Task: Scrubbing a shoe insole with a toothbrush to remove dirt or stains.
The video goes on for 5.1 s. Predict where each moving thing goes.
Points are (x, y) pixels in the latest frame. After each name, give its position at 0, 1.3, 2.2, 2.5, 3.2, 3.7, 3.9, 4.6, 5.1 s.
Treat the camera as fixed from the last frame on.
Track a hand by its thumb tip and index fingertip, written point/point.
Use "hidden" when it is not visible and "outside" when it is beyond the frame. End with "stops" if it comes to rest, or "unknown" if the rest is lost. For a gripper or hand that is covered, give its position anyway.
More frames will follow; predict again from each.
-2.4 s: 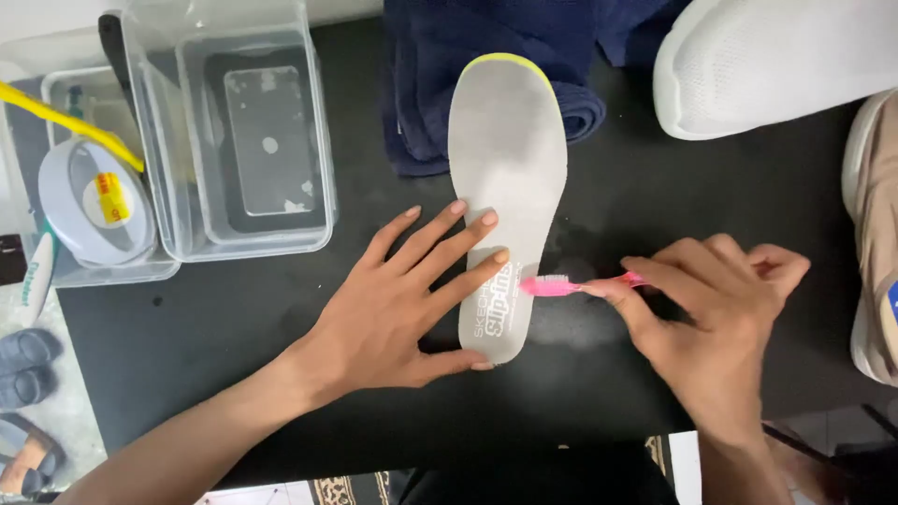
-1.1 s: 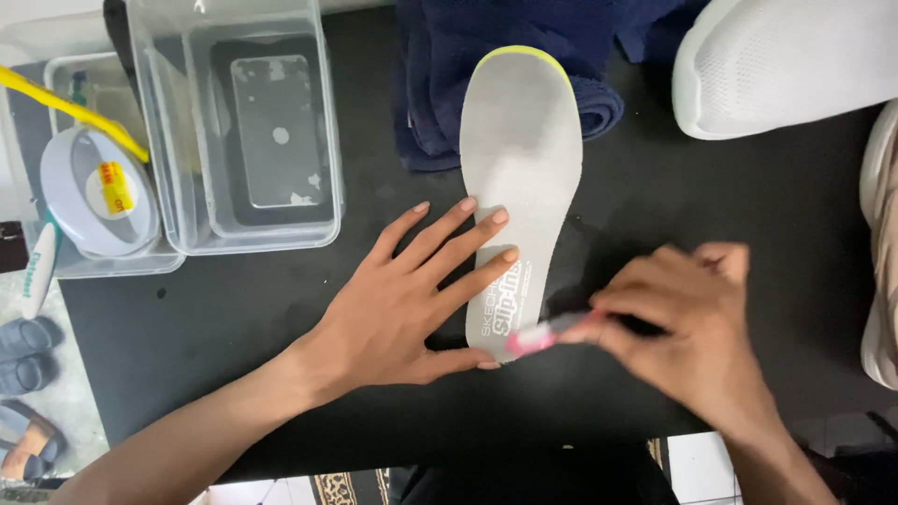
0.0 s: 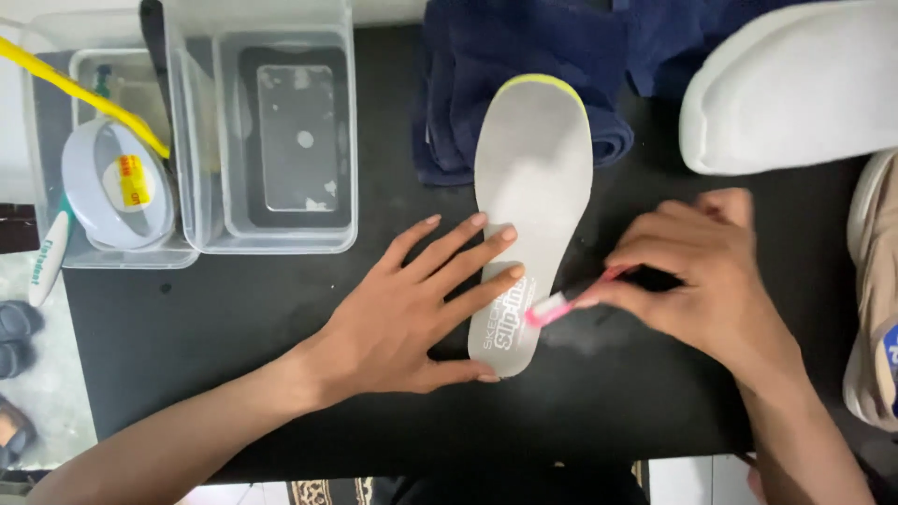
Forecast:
pink toothbrush: (606, 281) (615, 274) (644, 227) (614, 252) (597, 260) (593, 273) (601, 274) (590, 309) (612, 283)
left hand: (497, 377)/(521, 271) (494, 368)/(519, 268) (498, 373)/(520, 272) (500, 366)/(503, 334) (498, 363)/(486, 361) (491, 375)/(502, 249) (494, 375)/(509, 258) (497, 370)/(512, 250) (501, 371)/(513, 248)
right hand: (575, 305)/(611, 280) (581, 296)/(623, 267) (607, 219)/(668, 240) (575, 255)/(623, 252) (562, 271)/(575, 256) (539, 276)/(557, 262) (551, 279)/(565, 258) (537, 321)/(544, 308) (557, 299)/(632, 323)

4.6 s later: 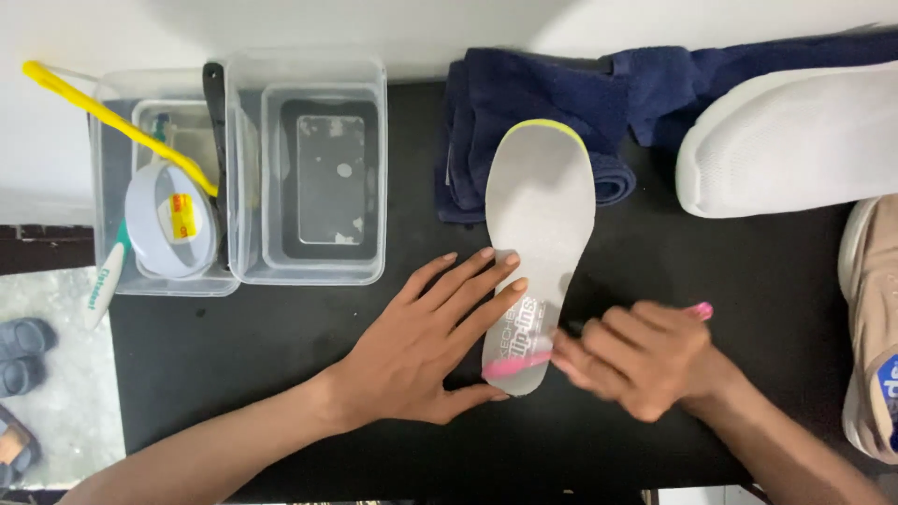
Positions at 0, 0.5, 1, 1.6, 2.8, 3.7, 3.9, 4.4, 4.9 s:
pink toothbrush: (596, 341) (617, 316) (627, 300) (652, 317) (605, 343) (621, 322) (612, 340) (636, 327) (644, 315)
light grey shoe insole: (535, 255) (538, 250) (538, 246) (537, 246) (538, 241) stops
left hand: (510, 397)/(525, 285) (513, 398)/(526, 284) (512, 397)/(523, 286) (512, 397)/(531, 297) (503, 394)/(525, 314) (508, 392)/(524, 308) stops
right hand: (548, 351)/(554, 339) (566, 331)/(637, 354) (569, 295)/(578, 273) (618, 308)/(625, 311) (567, 344)/(590, 350) (579, 313)/(630, 343) (575, 340)/(606, 355) (582, 348)/(643, 351) (613, 302)/(635, 325)

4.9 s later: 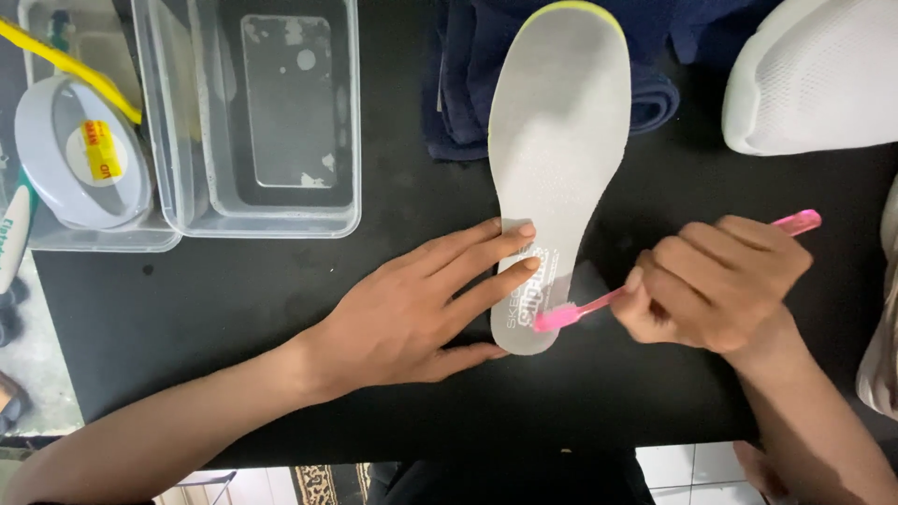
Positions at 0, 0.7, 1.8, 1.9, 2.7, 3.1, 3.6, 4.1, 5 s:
pink toothbrush: (673, 274) (669, 288) (654, 282) (699, 254) (726, 234) (709, 250) (690, 240) (665, 297) (628, 296)
light grey shoe insole: (551, 177) (550, 180) (550, 180) (550, 182) (548, 198) (548, 200) (549, 200) (508, 286) (511, 297)
left hand: (507, 353)/(534, 264) (508, 350)/(534, 265) (509, 350)/(535, 264) (506, 348)/(535, 266) (506, 347)/(528, 345) (515, 350)/(534, 346) (514, 364)/(536, 352) (490, 455)/(530, 388) (498, 366)/(523, 251)
right hand: (638, 258)/(659, 284) (637, 282)/(653, 300) (615, 278)/(645, 299) (673, 228)/(699, 274) (691, 221)/(711, 264) (681, 231)/(711, 276) (662, 219)/(687, 262) (643, 286)/(643, 292) (602, 283)/(622, 317)

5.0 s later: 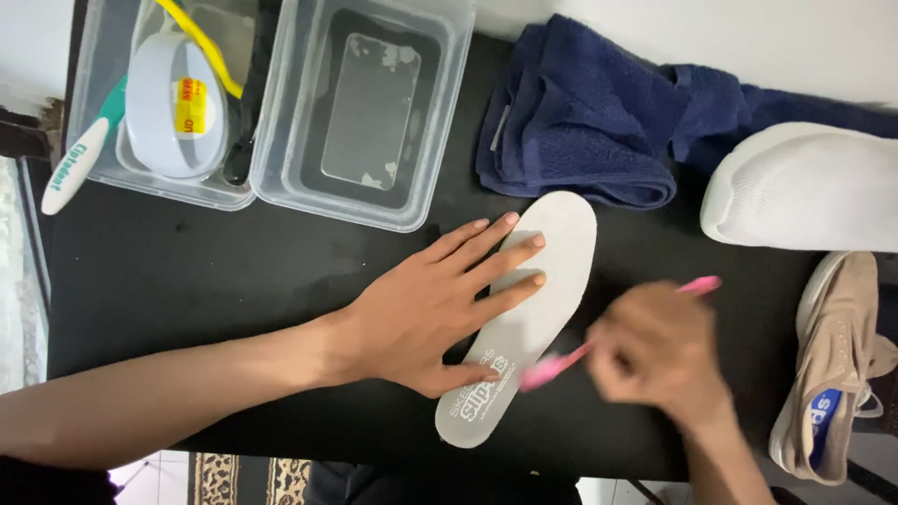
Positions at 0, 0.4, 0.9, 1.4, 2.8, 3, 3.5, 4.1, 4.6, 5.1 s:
pink toothbrush: (619, 332) (622, 335) (644, 316) (695, 299) (636, 311) (633, 336) (661, 331) (662, 348) (728, 295) (661, 324)
light grey shoe insole: (523, 318) (530, 323) (543, 335) (564, 343) (557, 346) (559, 344) (558, 344) (563, 344) (554, 344) (556, 346)
left hand: (501, 379)/(540, 281) (505, 383)/(550, 292) (508, 398)/(563, 304) (521, 402)/(574, 301) (517, 403)/(564, 275) (519, 405)/(563, 275) (516, 404)/(562, 275) (525, 406)/(567, 292) (515, 401)/(562, 291) (516, 401)/(562, 291)
right hand: (601, 318)/(610, 351) (610, 318)/(623, 357) (615, 312)/(627, 335) (674, 278)/(682, 312) (587, 295)/(622, 341) (605, 325)/(622, 353) (617, 333)/(635, 344) (631, 346)/(650, 379) (715, 266)/(716, 306) (626, 318)/(647, 336)

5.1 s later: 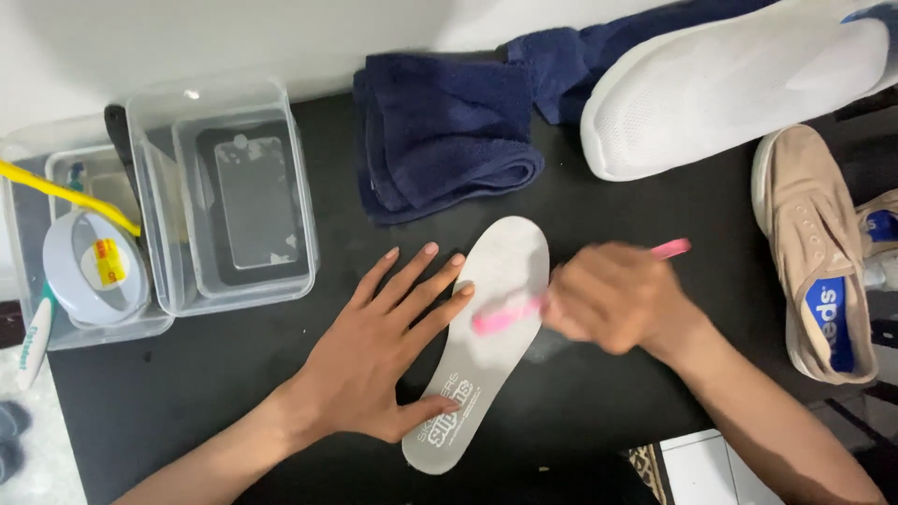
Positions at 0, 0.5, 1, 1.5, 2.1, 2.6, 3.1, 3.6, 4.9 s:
pink toothbrush: (581, 286) (612, 239) (615, 242) (592, 257) (612, 273) (612, 331) (597, 346) (590, 357) (594, 276)
right hand: (542, 293)/(578, 302) (584, 219)/(614, 256) (580, 222)/(609, 262) (563, 253)/(598, 283) (582, 279)/(625, 309) (552, 327)/(612, 336) (545, 341)/(588, 354) (531, 351)/(581, 347) (544, 267)/(572, 258)

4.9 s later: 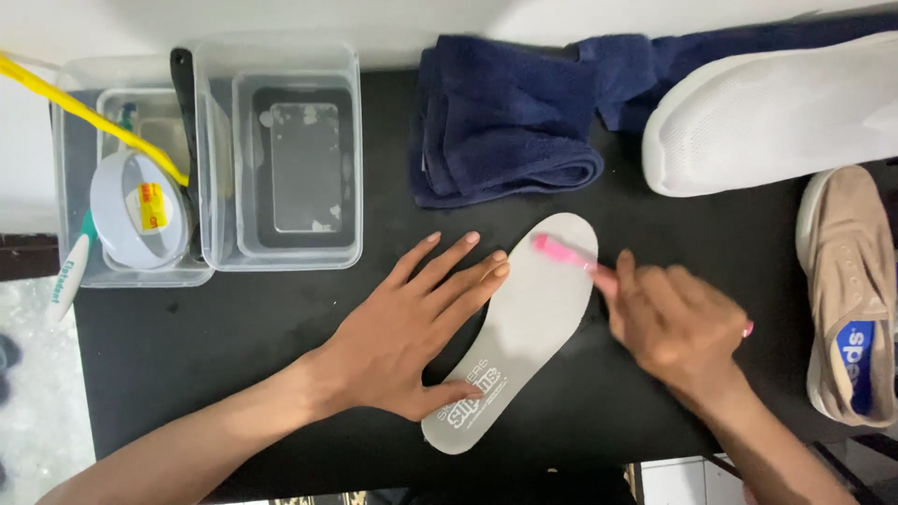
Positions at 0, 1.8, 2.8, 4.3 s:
pink toothbrush: (641, 288) (619, 390) (589, 399) (643, 329)
left hand: (489, 398)/(507, 272) (485, 399)/(512, 290) stops
right hand: (590, 271)/(620, 267) (576, 364)/(599, 369) (557, 383)/(571, 372) (585, 328)/(614, 355)

